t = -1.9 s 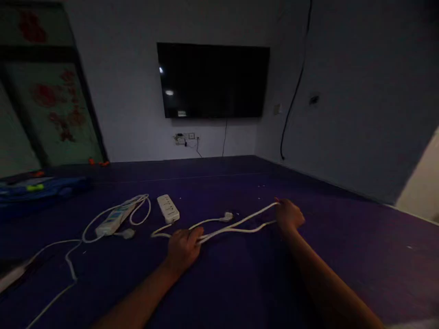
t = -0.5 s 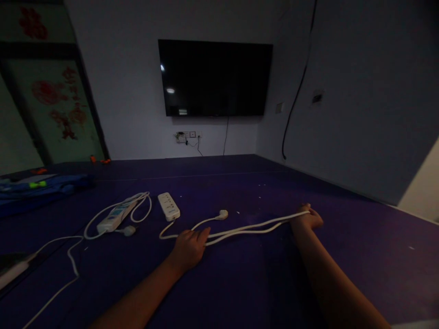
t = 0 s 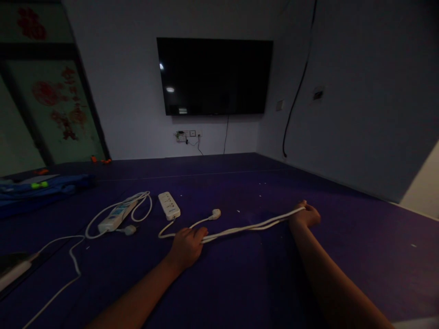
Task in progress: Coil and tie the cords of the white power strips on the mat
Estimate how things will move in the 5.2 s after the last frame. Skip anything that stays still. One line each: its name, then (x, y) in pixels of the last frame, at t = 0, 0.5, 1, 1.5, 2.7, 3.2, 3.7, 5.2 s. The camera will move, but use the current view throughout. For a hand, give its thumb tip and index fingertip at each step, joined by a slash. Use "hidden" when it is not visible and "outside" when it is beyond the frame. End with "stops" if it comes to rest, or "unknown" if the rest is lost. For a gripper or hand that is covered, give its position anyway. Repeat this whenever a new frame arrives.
right hand: (303, 203)/(302, 206) (290, 201)/(290, 204) (288, 201)/(287, 204) (286, 201)/(286, 204) (282, 201)/(282, 204) stops

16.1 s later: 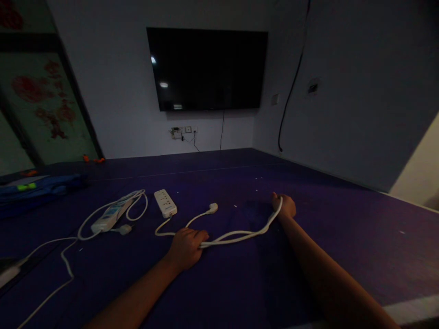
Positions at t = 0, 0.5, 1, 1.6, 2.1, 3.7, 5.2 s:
right hand: (273, 195)/(273, 200) (274, 194)/(275, 200) (274, 195)/(274, 200) (274, 195)/(274, 200) (273, 194)/(274, 200) (234, 197)/(235, 206) (204, 234)/(213, 246)

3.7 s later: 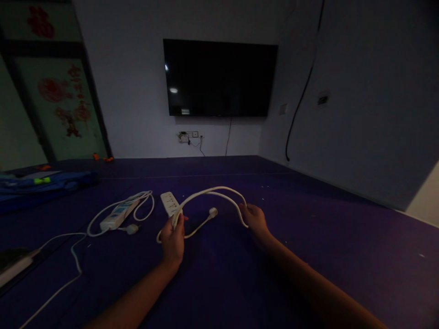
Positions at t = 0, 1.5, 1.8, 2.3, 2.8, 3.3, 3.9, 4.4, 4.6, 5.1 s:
right hand: (241, 204)/(241, 214) (209, 240)/(218, 253) stops

